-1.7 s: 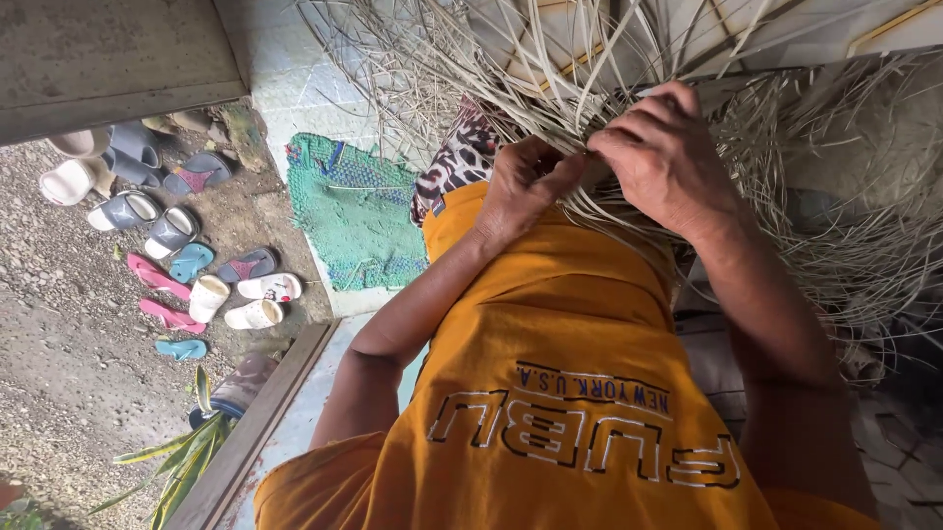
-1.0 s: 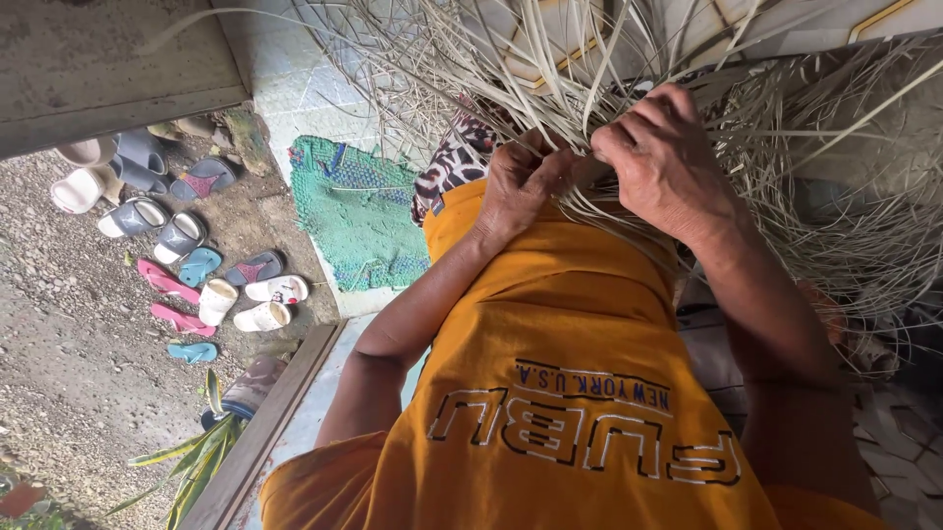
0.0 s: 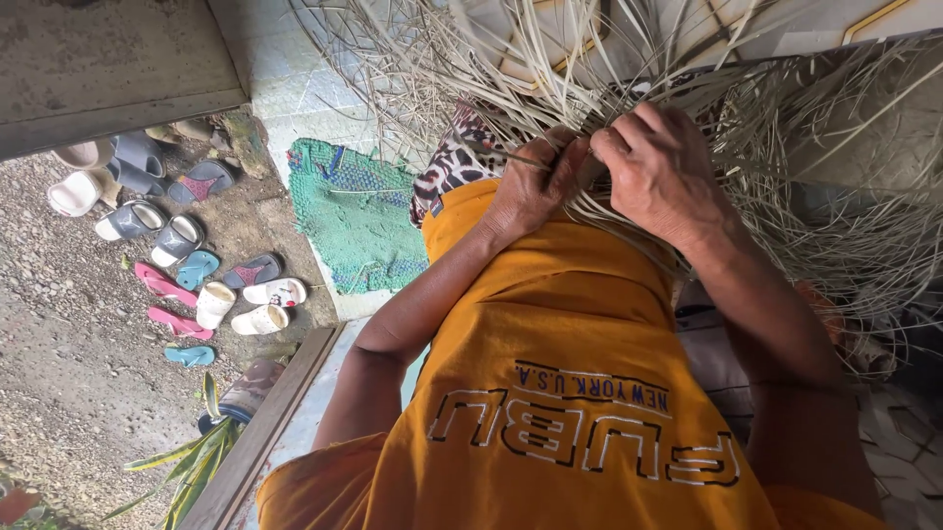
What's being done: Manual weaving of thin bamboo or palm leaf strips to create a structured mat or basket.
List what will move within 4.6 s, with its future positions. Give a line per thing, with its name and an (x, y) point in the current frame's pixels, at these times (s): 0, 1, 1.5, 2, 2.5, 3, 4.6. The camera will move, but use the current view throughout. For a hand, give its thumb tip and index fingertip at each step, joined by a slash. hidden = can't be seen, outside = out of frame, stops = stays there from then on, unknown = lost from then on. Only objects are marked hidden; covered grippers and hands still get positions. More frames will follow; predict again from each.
partly woven palm strip piece: (592, 135) (606, 151) (599, 153) (595, 142) (599, 141) (599, 142) (608, 143)
left hand: (586, 140)/(588, 163) (589, 181)/(572, 195) (582, 183)/(581, 169) (589, 166)/(580, 151) (586, 141)/(578, 182) (591, 178)/(600, 150) (570, 138)/(605, 138)
right hand: (600, 144)/(609, 150) (593, 207)/(587, 204) (617, 139)/(620, 142) (604, 153)/(606, 153) (612, 146)/(620, 151) (619, 139)/(624, 145) (623, 140)/(622, 148)

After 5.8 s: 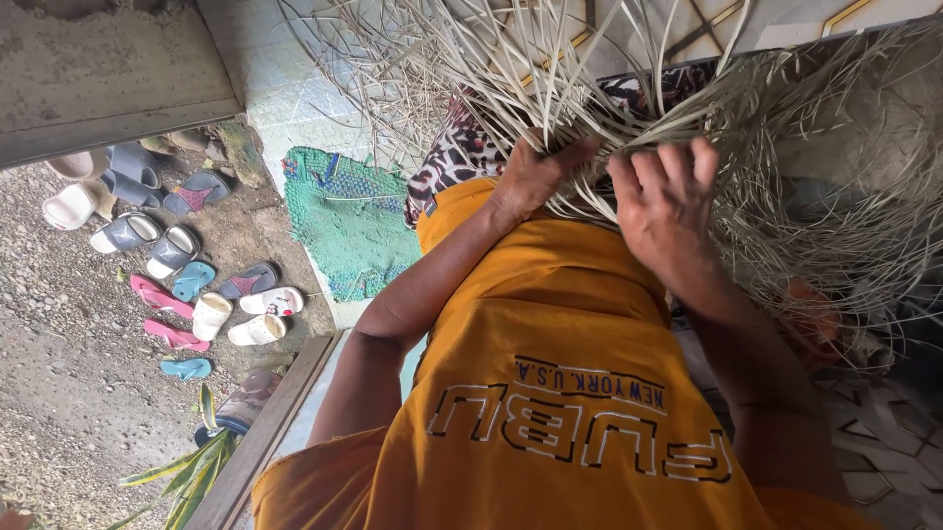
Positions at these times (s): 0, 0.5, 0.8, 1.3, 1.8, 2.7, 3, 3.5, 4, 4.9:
partly woven palm strip piece: (604, 150) (615, 159) (615, 156) (616, 156) (604, 154) (608, 145) (618, 124) (623, 155) (627, 156) (755, 50)
left hand: (601, 142)/(580, 169) (604, 173)/(591, 130) (584, 150)/(564, 178) (612, 146)/(601, 151) (593, 146)/(592, 152) (560, 104)/(559, 129) (555, 205)/(589, 216) (616, 101)/(642, 71) (608, 171)/(578, 135) unknown
right hand: (614, 157)/(616, 160) (637, 143)/(628, 131) (623, 143)/(635, 154) (589, 190)/(634, 126) (568, 217)/(630, 130) (626, 188)/(670, 107) (620, 166)/(659, 128) (626, 209)/(667, 134) (633, 205)/(672, 131) (756, 124)/(816, 68)

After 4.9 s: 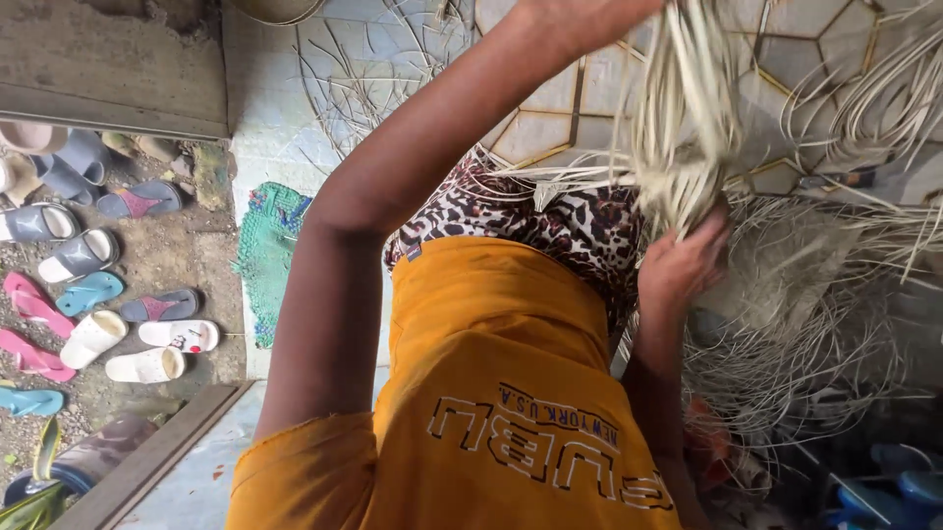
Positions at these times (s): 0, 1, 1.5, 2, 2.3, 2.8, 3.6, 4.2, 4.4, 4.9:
partly woven palm strip piece: (678, 184) (638, 94) (617, 110) (642, 110) (621, 91) (622, 115) (614, 117) (610, 112) (610, 112) (618, 107)
right hand: (675, 234)/(716, 201) (649, 154)/(654, 107) (623, 163)/(622, 121) (680, 163)/(698, 137) (626, 113)/(636, 79) (659, 140)/(667, 131) (576, 155)/(589, 151) stops

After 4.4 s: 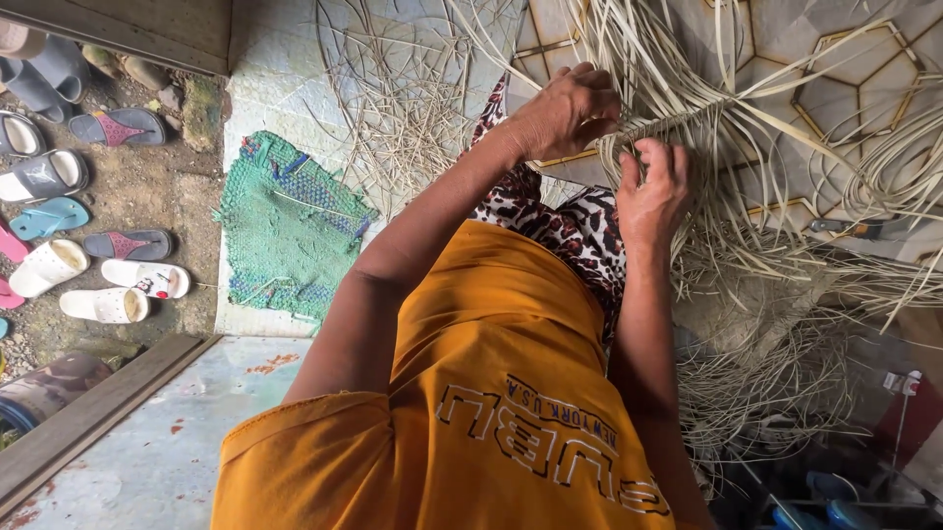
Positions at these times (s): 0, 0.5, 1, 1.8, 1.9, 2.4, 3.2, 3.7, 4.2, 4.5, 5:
partly woven palm strip piece: (663, 121) (670, 117) (670, 122) (667, 136) (667, 132) (664, 138) (665, 140) (662, 148) (667, 139) (663, 133) (667, 130)
left hand: (610, 130)/(599, 131) (613, 139)/(605, 139) (607, 134)/(606, 132) (611, 160)/(616, 155) (607, 159)/(613, 158) (608, 158)/(604, 163) (609, 163)/(608, 165) (613, 171)/(608, 174) (610, 161)/(616, 163) (612, 164)/(615, 163) (621, 159)/(623, 153)
right hand: (627, 154)/(640, 150) (626, 153)/(634, 149) (627, 159)/(633, 165) (589, 188)/(590, 184) (598, 187)/(598, 183) (610, 177)/(620, 175) (616, 179)/(619, 182) (823, 158)/(834, 142) (621, 164)/(620, 153) (623, 160)/(620, 153) (636, 146)/(635, 147)

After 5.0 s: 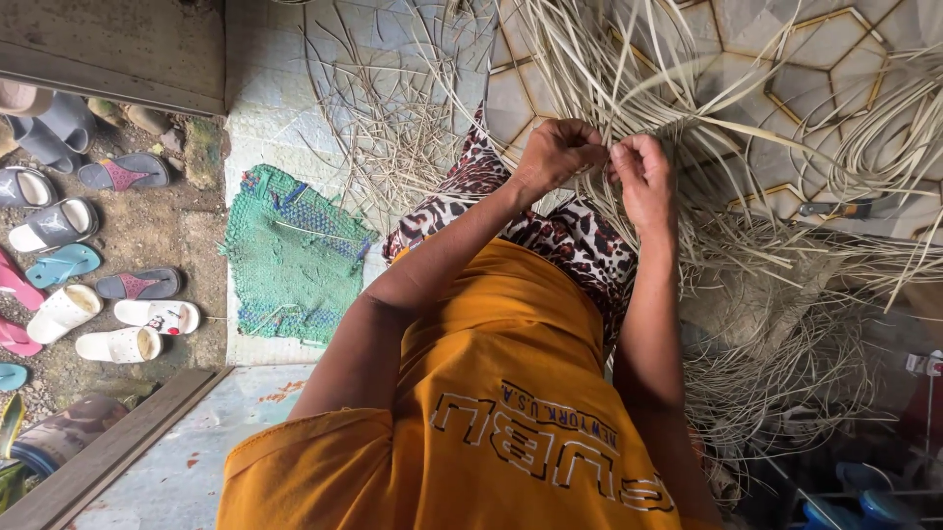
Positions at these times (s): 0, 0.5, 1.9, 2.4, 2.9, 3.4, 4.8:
partly woven palm strip piece: (645, 127) (646, 123) (659, 127) (659, 125) (664, 124) (667, 130) (656, 142)
left hand: (603, 159)/(604, 153) (605, 150)/(603, 140) (574, 128)/(569, 137) (592, 164)/(595, 161) (622, 171)/(632, 161) (609, 152)/(615, 161) (604, 159)/(604, 158)
right hand: (616, 146)/(616, 147) (619, 150)/(622, 145) (637, 134)/(630, 137) (637, 133)/(630, 142) (643, 136)/(634, 143) (645, 140)/(636, 147) (616, 176)/(618, 178)

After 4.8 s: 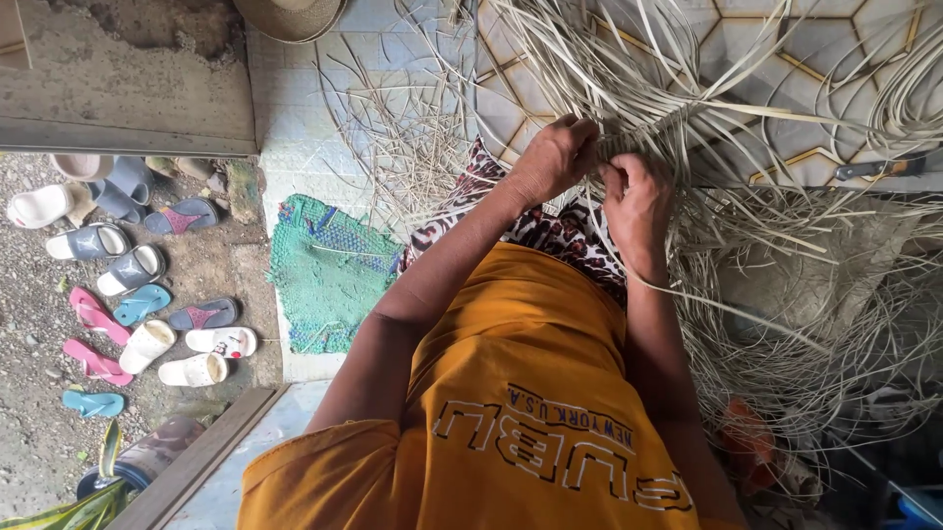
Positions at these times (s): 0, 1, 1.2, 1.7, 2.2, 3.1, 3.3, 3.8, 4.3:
partly woven palm strip piece: (645, 124) (647, 132) (647, 135) (627, 115) (625, 111) (631, 107) (629, 107) (635, 120) (638, 123)
left hand: (594, 148)/(595, 147) (601, 169)/(604, 169) (594, 165)/(602, 160) (594, 153)/(601, 153) (586, 151)/(592, 151) (602, 150)/(603, 145) (600, 145)/(600, 147) (583, 136)/(574, 142) (549, 143)/(544, 142)
right hand: (609, 163)/(612, 165) (633, 146)/(628, 155) (809, 136)/(795, 131) (606, 163)/(611, 144) (602, 143)/(602, 136) (602, 139)/(609, 140) (593, 139)/(600, 139) (609, 168)/(617, 164) (584, 177)/(599, 153)

